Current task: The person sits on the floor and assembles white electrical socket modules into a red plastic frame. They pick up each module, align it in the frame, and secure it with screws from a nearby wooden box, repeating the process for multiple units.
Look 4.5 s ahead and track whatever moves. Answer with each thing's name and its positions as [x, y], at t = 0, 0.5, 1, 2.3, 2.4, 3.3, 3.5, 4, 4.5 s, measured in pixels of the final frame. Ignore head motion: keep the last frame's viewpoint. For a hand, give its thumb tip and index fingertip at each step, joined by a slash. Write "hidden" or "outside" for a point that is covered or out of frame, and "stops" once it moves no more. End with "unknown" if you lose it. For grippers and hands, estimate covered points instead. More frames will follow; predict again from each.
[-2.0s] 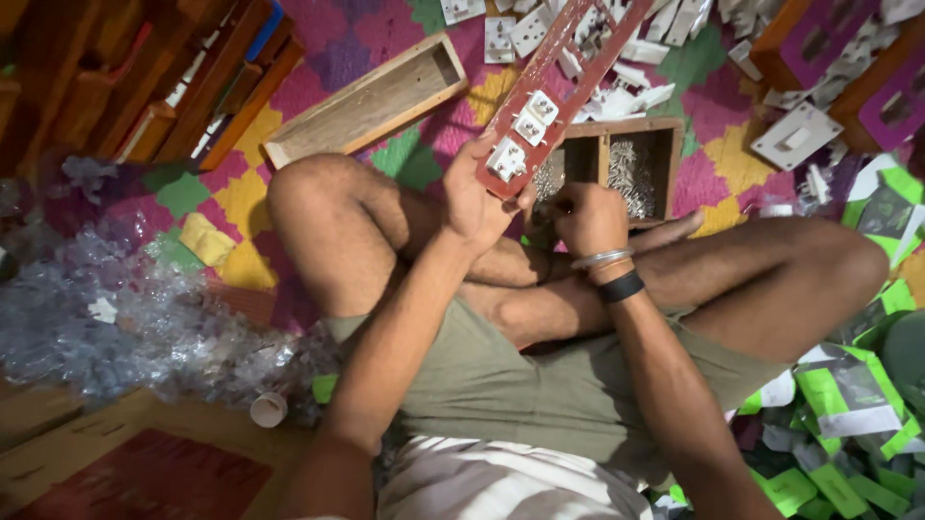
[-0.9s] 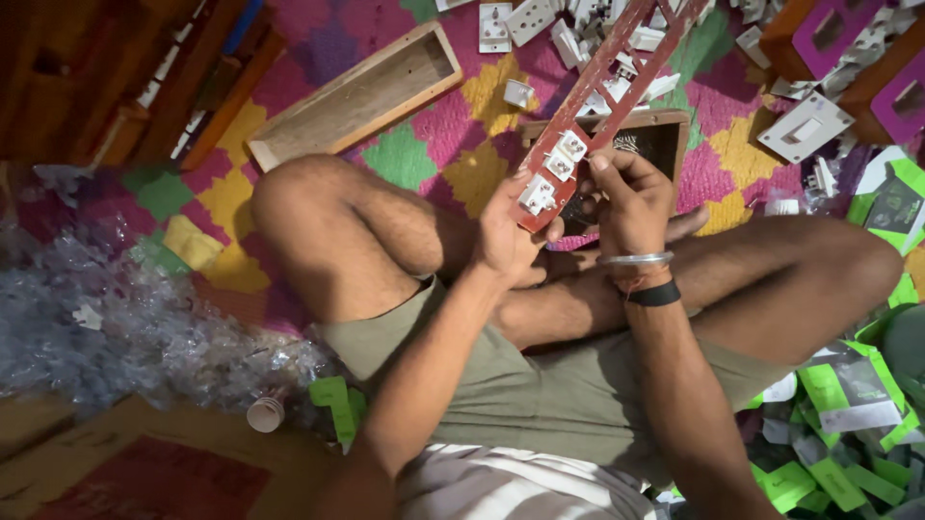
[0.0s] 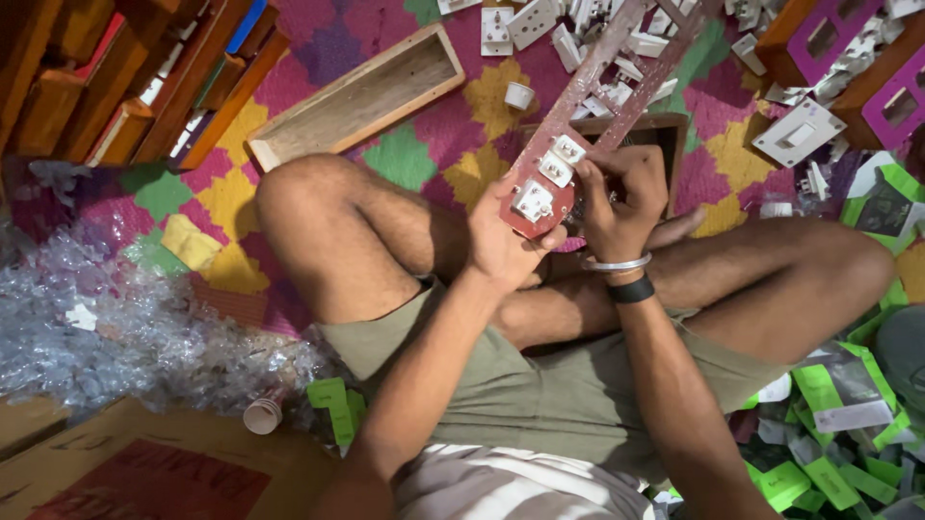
red plastic switchboard frame: [596, 113] [586, 102] [579, 92] [575, 90] [573, 92] [596, 110] [593, 105] [588, 101] [577, 97]
left hand: [508, 172]/[548, 168] [497, 166]/[536, 155] [498, 163]/[535, 152] [496, 154]/[528, 143] [499, 157]/[531, 145] [528, 167]/[552, 138] [517, 163]/[548, 151] [500, 157]/[542, 156] [494, 154]/[530, 147]
right hand: [585, 164]/[598, 164] [571, 191]/[584, 141] [565, 208]/[583, 154] [562, 206]/[566, 203] [562, 202]/[568, 196] [578, 176]/[578, 183] [577, 177]/[580, 170] [562, 183]/[575, 162] [567, 211]/[569, 174]

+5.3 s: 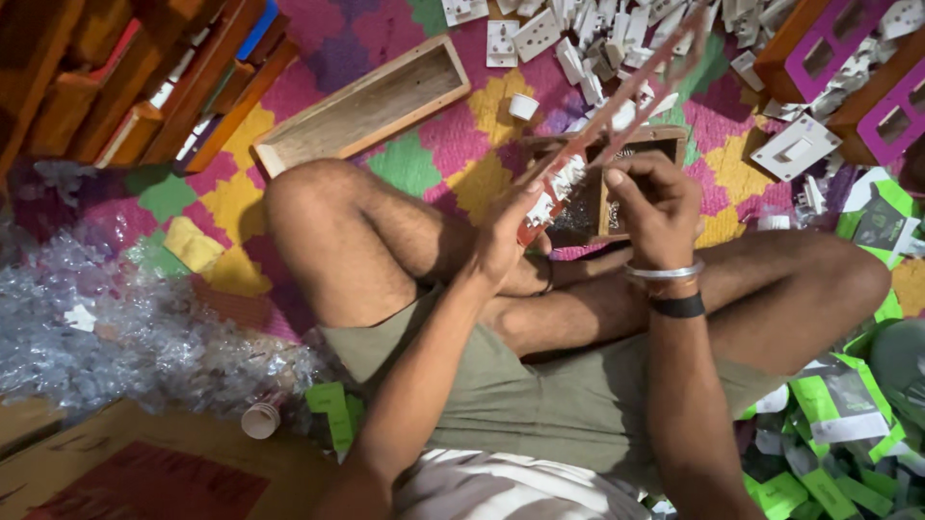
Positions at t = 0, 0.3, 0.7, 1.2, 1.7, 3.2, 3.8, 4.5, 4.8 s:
red plastic switchboard frame: [607, 127] [625, 132] [624, 137] [631, 142] [628, 143] [616, 124] [627, 124] [620, 126] [629, 136]
left hand: [534, 181]/[558, 156] [551, 190]/[571, 165] [557, 195]/[575, 166] [561, 202]/[578, 169] [565, 207]/[583, 170] [538, 181]/[550, 169] [551, 186]/[559, 175] [551, 189]/[560, 180] [565, 198]/[569, 190]
right hand: [609, 176]/[611, 169] [604, 173]/[604, 167] [602, 173]/[609, 164] [621, 160]/[623, 169] [620, 171]/[623, 176] [589, 183]/[594, 171] [584, 187]/[585, 177] [575, 187]/[588, 180] [596, 177]/[618, 168]

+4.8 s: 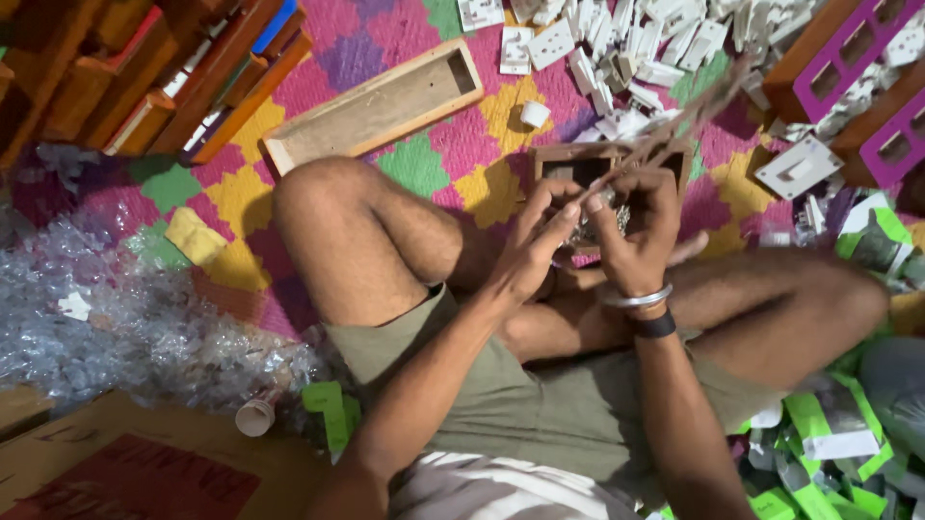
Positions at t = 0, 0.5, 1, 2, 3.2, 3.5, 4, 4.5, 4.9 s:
red plastic switchboard frame: [645, 150] [651, 146] [660, 147] [531, 39] [622, 155] [619, 162] [619, 164] [615, 174] [630, 172]
left hand: [578, 209]/[581, 200] [579, 211]/[585, 199] [600, 252]/[591, 210] [536, 152]/[482, 108] [539, 202]/[561, 125] [545, 204]/[559, 123] [573, 203]/[564, 136] [560, 220]/[560, 141] [573, 208]/[571, 133]
right hand: [609, 189]/[631, 181] [611, 196]/[636, 192] [648, 186]/[649, 183] outside [600, 169]/[595, 151] [720, 221]/[739, 190] [679, 437]/[718, 421] [824, 400]/[861, 400] [760, 120]/[744, 117]

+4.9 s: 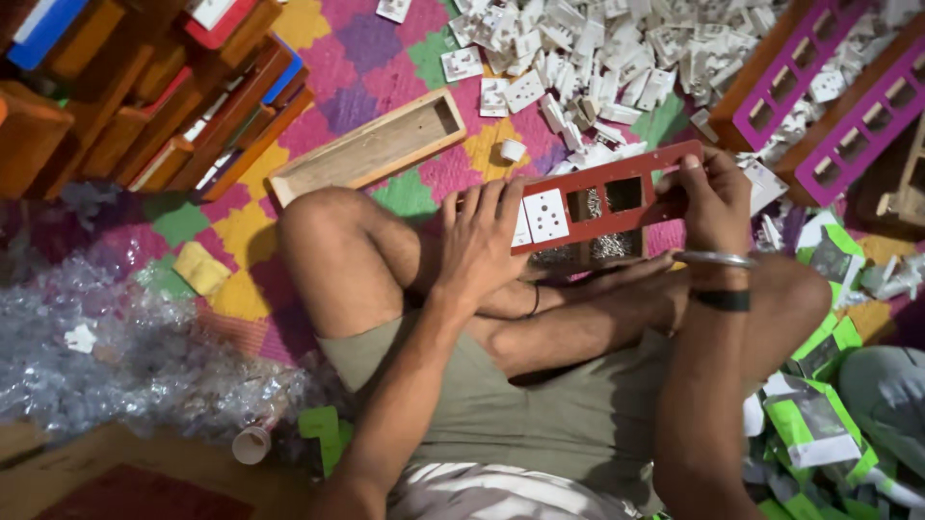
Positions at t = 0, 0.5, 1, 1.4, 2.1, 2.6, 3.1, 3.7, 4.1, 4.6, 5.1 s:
red plastic switchboard frame: [578, 205] [558, 218] [542, 178] [542, 182] [541, 189] [545, 185] [533, 168] [539, 182] [540, 187] [541, 190] [549, 204]
white five-pin socket module: [545, 215] [533, 228] [511, 199] [515, 200] [521, 204] [526, 202] [509, 191] [517, 200] [520, 205] [520, 206] [531, 214]
left hand: [529, 240]/[519, 173] [528, 255]/[512, 190] [520, 223]/[482, 166] [522, 228]/[486, 166] [507, 237]/[492, 171] [505, 227]/[495, 171] [516, 217]/[473, 158] [520, 237]/[489, 170] [520, 237]/[492, 172] [517, 241]/[492, 176] [506, 243]/[508, 175]
right hand: [686, 155]/[674, 153] [638, 110]/[642, 108] [599, 239]/[598, 229] [603, 218]/[607, 215] [537, 224]/[535, 221] [536, 221]/[547, 221] [597, 227]/[597, 215] [624, 206]/[615, 221] [607, 192]/[594, 198] [597, 198]/[592, 182] [574, 204]/[585, 196]

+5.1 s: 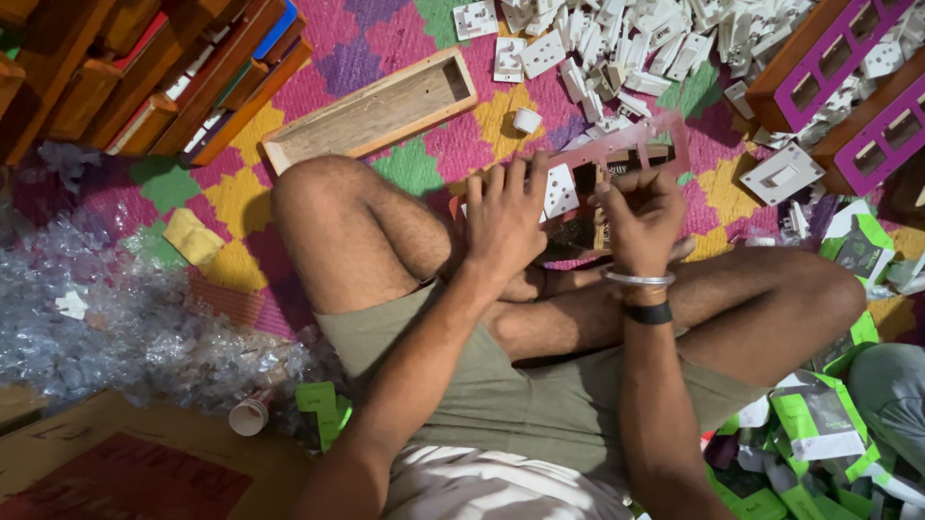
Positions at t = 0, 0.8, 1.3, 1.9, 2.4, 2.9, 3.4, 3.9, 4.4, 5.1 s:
red plastic switchboard frame: [578, 181] [585, 192] [582, 197] [599, 161] [585, 146] [586, 154] [587, 160] [584, 162] [569, 155] [556, 151]
white five-pin socket module: [558, 191] [563, 202] [563, 209] [561, 184] [575, 172] [584, 162] [586, 163] [582, 166] [569, 158] [556, 155]
left hand: [528, 221]/[536, 148] [530, 231]/[543, 159] [530, 228]/[546, 160] [575, 215]/[542, 144] [570, 226]/[568, 176] [577, 202]/[565, 153] [578, 203]/[564, 159] [573, 207]/[560, 159] [546, 183]/[549, 144] [531, 183]/[529, 145]
right hand: [605, 182]/[618, 173] [574, 189]/[577, 184] [572, 190]/[580, 183] [626, 181]/[637, 186] [791, 265]/[784, 261] [663, 476]/[691, 451] [674, 481]/[702, 458] [684, 479]/[704, 449] [829, 281]/[834, 273] [619, 221]/[616, 213]

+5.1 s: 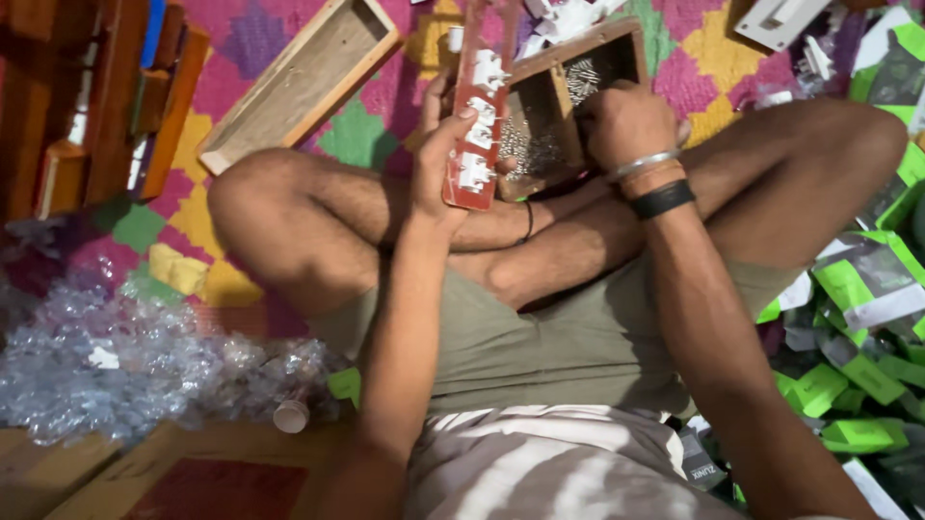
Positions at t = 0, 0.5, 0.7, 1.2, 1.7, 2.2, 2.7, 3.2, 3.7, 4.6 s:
red plastic switchboard frame: [487, 66] [478, 63] [476, 64] [484, 69] [503, 73] [513, 76] [511, 78] [505, 75] [485, 73] [458, 69]
white five-pin socket module: [488, 71] [481, 67] [476, 67] [484, 73] [502, 80] [514, 83] [510, 84] [505, 83] [484, 81] [460, 73]
left hand: [469, 114]/[458, 69] [458, 116]/[451, 67] [451, 116]/[441, 64] [456, 118]/[451, 73] [469, 124]/[468, 76] [483, 129]/[475, 79] [471, 121]/[499, 104] [453, 124]/[495, 109] [438, 118]/[485, 103] [432, 113]/[462, 84]
right hand: [597, 122]/[592, 113] [551, 125]/[559, 124] [521, 160]/[529, 162] [522, 148]/[524, 138] [533, 102]/[532, 91] [547, 92]/[539, 89] [538, 89]/[537, 87] [527, 96]/[537, 84] [535, 110]/[529, 86] [528, 162]/[526, 155]

